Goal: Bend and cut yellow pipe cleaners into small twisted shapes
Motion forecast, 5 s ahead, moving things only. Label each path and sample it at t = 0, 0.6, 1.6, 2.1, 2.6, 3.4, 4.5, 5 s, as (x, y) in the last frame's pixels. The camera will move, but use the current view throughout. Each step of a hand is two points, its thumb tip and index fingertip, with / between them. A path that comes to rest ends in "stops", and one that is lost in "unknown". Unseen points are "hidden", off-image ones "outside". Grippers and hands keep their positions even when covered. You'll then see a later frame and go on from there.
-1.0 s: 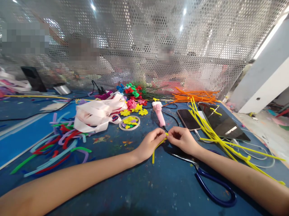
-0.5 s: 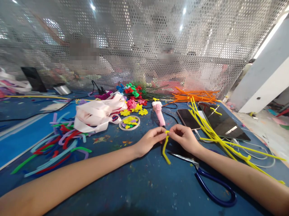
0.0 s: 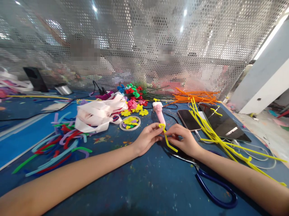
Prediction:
short twisted yellow pipe cleaner: (165, 137) (164, 143) (168, 148) (172, 150) (172, 152) (163, 139) (166, 134) (168, 135)
left hand: (164, 129)/(164, 129) (169, 136)/(167, 135) (168, 137)/(167, 138) (169, 138)/(168, 141) (169, 140)/(164, 135) (162, 129)/(156, 126) (166, 134)/(167, 129) (167, 137)/(163, 134)
right hand: (169, 138)/(165, 136) (169, 135)/(168, 134) (170, 136)/(177, 134) (170, 136)/(179, 134) (170, 141)/(176, 144) (165, 147)/(161, 143) (165, 141)/(167, 150) (166, 141)/(169, 144)

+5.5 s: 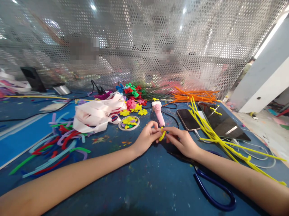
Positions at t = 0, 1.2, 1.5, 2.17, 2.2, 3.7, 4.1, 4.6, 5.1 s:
short twisted yellow pipe cleaner: (163, 134) (167, 132) (165, 136) (167, 133) (167, 133) (165, 134) (165, 142) (164, 144) (161, 163)
left hand: (165, 131)/(157, 129) (164, 134)/(163, 135) (162, 135)/(163, 136) (164, 132)/(162, 136) (165, 132)/(162, 138) (164, 136)/(164, 138) (162, 141)/(164, 140) (165, 145)/(160, 155) (161, 161)/(159, 156)
right hand: (168, 136)/(161, 130) (175, 128)/(172, 123) (168, 138)/(162, 132) (170, 138)/(169, 142) (170, 138)/(169, 142) (167, 138)/(171, 147) (166, 142)/(173, 151) (169, 151)/(173, 156) (167, 163)/(175, 169)

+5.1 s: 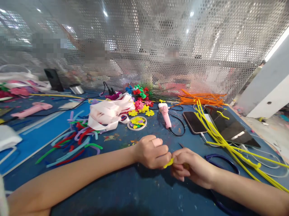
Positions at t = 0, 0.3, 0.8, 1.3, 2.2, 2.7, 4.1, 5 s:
short twisted yellow pipe cleaner: (169, 163) (165, 176) (158, 155) (161, 144) (152, 133) (167, 163) (175, 188) (176, 187)
blue-handled scissors: (210, 160) (210, 160) (210, 160) (205, 167) (201, 151) (193, 177) (203, 173) (203, 173)
left hand: (169, 161)/(166, 156) (169, 170)/(160, 166) (161, 158)/(151, 172) (159, 145)/(160, 146) (152, 140)/(152, 139) (168, 172)/(169, 166) (173, 185)/(167, 180) (174, 188)/(172, 189)
right hand: (175, 163)/(183, 169) (170, 171)/(174, 181) (163, 165)/(171, 176) (203, 154)/(204, 151) (205, 157)/(207, 151) (182, 185)/(193, 172) (175, 193)/(176, 192) (175, 194)/(173, 182)

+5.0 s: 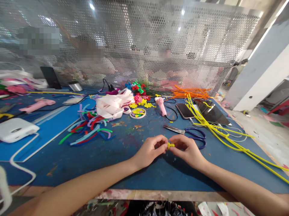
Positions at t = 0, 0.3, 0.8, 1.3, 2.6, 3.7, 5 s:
short twisted yellow pipe cleaner: (170, 145) (172, 149) (167, 141) (169, 147) (170, 156) (153, 119) hidden
left hand: (169, 145)/(168, 147) (169, 148)/(169, 151) (166, 140)/(165, 142) (170, 147)/(167, 148) (172, 155)/(170, 154) (151, 120)/(152, 118) (147, 113)/(149, 109)
right hand: (170, 149)/(168, 144) (169, 152)/(170, 150) (171, 145)/(171, 142) (169, 149)/(171, 156) (176, 159)/(170, 157) (179, 133)/(178, 135) (187, 125)/(190, 113)

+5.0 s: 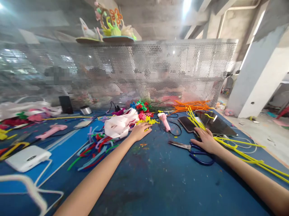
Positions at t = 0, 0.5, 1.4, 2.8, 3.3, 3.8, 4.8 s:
blue-handled scissors: (191, 149) (191, 149) (191, 149) hidden (218, 128) (214, 132) (205, 142)
left hand: (152, 129)/(153, 125) (151, 128)/(153, 126) (149, 128)/(152, 126) (170, 144)/(171, 138) (170, 144)/(171, 138) (180, 139)/(182, 139) (172, 118)/(171, 120)
right hand: (192, 139)/(194, 126) (192, 142)/(190, 132) (193, 141)/(190, 133) unknown

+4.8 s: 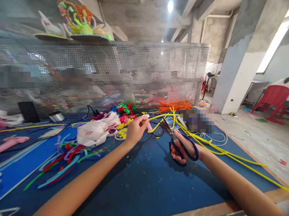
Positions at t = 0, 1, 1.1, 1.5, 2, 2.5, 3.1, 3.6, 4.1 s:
blue-handled scissors: (176, 140) (173, 144) (174, 143) (189, 128) (179, 135) (173, 134) stops
long yellow pipe cleaner: (166, 115) (166, 125) (165, 124) (169, 131) (153, 122) (170, 134) (169, 124) (169, 127) (167, 131)
left hand: (149, 120)/(150, 122) (156, 135)/(155, 139) (155, 135)/(154, 138) (150, 145)/(147, 150) (131, 132)/(130, 136) (150, 147)/(149, 150) (155, 137)/(156, 140) (152, 134)/(155, 137) (147, 130)/(155, 128)
right hand: (174, 130)/(174, 150) (169, 139)/(177, 157) (170, 138)/(179, 156) (188, 120)/(188, 137) (175, 139)/(185, 141) (168, 149)/(168, 139) (158, 141)/(157, 141) (157, 136)/(156, 138) (159, 134)/(159, 137)

